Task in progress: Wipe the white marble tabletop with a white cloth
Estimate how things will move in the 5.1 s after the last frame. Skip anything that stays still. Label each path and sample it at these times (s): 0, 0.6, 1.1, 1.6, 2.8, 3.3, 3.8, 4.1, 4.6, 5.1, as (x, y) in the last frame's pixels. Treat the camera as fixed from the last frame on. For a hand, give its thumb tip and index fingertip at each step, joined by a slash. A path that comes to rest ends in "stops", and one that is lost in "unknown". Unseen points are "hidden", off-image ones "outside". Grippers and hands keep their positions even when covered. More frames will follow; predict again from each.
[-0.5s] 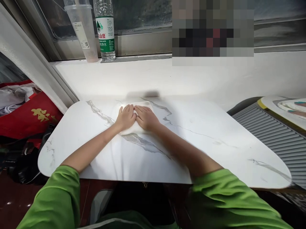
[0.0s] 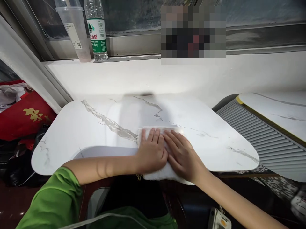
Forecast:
white cloth: (163, 155) (156, 108) (149, 119) (139, 148) (128, 150) (121, 123) (114, 109) (106, 125) (66, 153) (80, 114)
left hand: (164, 147)/(162, 134) (156, 101)/(157, 98) (148, 112)/(149, 107) (138, 137)/(140, 128) (127, 142)/(129, 131) (119, 118)/(121, 112) (111, 104)/(113, 100) (104, 120)/(108, 114) (60, 147)/(68, 135) (78, 109)/(82, 105)
right hand: (166, 150)/(161, 135) (158, 104)/(154, 99) (150, 114)/(148, 107) (140, 140)/(138, 128) (128, 144)/(128, 131) (122, 120)/(120, 113) (113, 105)/(113, 100) (104, 124)/(108, 113) (57, 153)/(65, 135) (78, 111)/(82, 104)

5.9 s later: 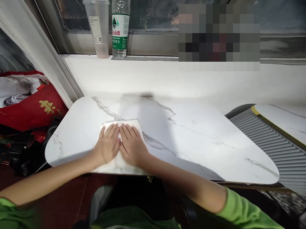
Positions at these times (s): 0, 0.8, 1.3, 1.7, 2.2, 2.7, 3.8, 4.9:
white cloth: (120, 147) (135, 106) (149, 117) (175, 157) (189, 126) (169, 108) (160, 128) (154, 125)
left hand: (118, 138)/(121, 127) (133, 101)/(136, 99) (149, 113)/(149, 107) (176, 151)/(174, 135) (190, 120)/(188, 113) (170, 102)/(170, 97) (157, 123)/(158, 115) (154, 120)/(154, 112)
right hand: (120, 141)/(119, 127) (136, 103)/(134, 97) (150, 115)/(149, 107) (178, 153)/(173, 136) (192, 120)/(188, 114) (173, 103)/(168, 97) (161, 123)/(156, 115) (157, 121)/(155, 112)

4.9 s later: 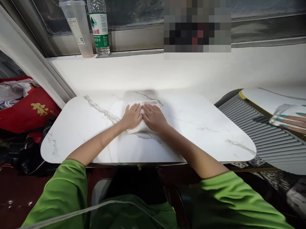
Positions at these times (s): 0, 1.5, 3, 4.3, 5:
white cloth: (142, 118) (125, 120) (96, 114) (100, 109) (119, 140)
left hand: (141, 114)/(142, 106) (123, 115)/(125, 109) (93, 111)/(98, 105) (96, 106)/(99, 101) (116, 133)/(117, 123)
right hand: (144, 113)/(143, 106) (126, 117)/(125, 109) (94, 113)/(96, 105) (98, 108)/(98, 102) (118, 136)/(116, 124)

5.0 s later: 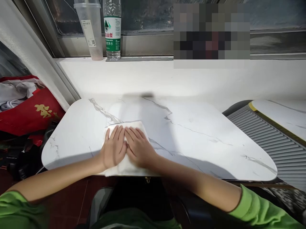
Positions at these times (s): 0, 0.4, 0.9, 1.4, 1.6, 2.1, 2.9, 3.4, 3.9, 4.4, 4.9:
white cloth: (127, 149) (133, 108) (148, 129) (204, 152) (200, 135) (177, 107) (167, 151) (158, 123) (153, 108) (148, 145) (141, 129)
left hand: (124, 141)/(125, 129) (131, 105)/(132, 101) (148, 121)/(146, 113) (204, 145)/(198, 131) (199, 129)/(195, 119) (177, 101)/(176, 97) (168, 144)/(165, 130) (158, 117)/(158, 110) (151, 102)/(152, 98) (147, 137)/(149, 128) (139, 122)/(142, 115)
right hand: (126, 144)/(123, 131) (133, 107)/(131, 101) (150, 124)/(145, 115) (206, 148)/(195, 132) (202, 131)/(191, 121) (180, 104)/(174, 99) (171, 146)/(164, 132) (161, 119)/(156, 111) (155, 103)/(153, 98) (149, 140)/(148, 128) (143, 124)/(141, 115)

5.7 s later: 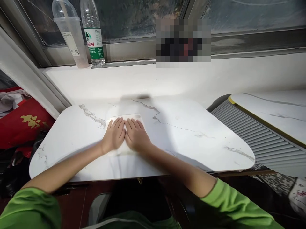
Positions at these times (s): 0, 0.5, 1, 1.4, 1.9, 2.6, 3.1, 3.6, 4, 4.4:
white cloth: (125, 135) (103, 151) (104, 113) (119, 125) (173, 148) (155, 108) (150, 134) (143, 148) (134, 113) (134, 110)
left hand: (123, 129)/(125, 122) (100, 141)/(104, 131) (102, 108)/(106, 105) (116, 120)/(118, 114) (173, 141)/(170, 129) (153, 102)/(153, 98) (149, 127)/(149, 120) (141, 138)/(142, 128) (133, 108)/(135, 105) (132, 106)/(133, 103)
right hand: (126, 132)/(125, 122) (101, 146)/(102, 131) (104, 110)/(103, 106) (119, 123)/(118, 115) (176, 144)/(168, 132) (156, 104)/(152, 100) (152, 131)/(148, 121) (143, 142)/(139, 131) (136, 110)/(133, 106) (135, 108)/(133, 103)

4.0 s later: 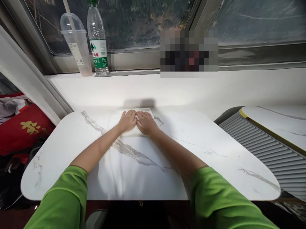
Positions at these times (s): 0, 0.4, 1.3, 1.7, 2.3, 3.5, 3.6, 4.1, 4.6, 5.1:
white cloth: (136, 122) (136, 119) (118, 161) (119, 121) (112, 135) (81, 128) (87, 125) (100, 135) (120, 163) (127, 120)
left hand: (135, 117)/(138, 114) (134, 115)/(136, 111) (115, 155)/(119, 143) (116, 115)/(120, 111) (111, 131)/(114, 123) (80, 123)/(84, 117) (85, 120)/(89, 115) (98, 131)/(101, 123) (119, 153)/(122, 141) (124, 115)/(126, 111)
right hand: (138, 120)/(136, 115) (138, 117)/(135, 112) (118, 159)/(115, 150) (120, 117)/(118, 113) (111, 134)/(114, 125) (80, 126)/(82, 120) (86, 122)/(86, 117) (99, 133)/(98, 127) (121, 158)/(116, 147) (126, 117)/(125, 113)

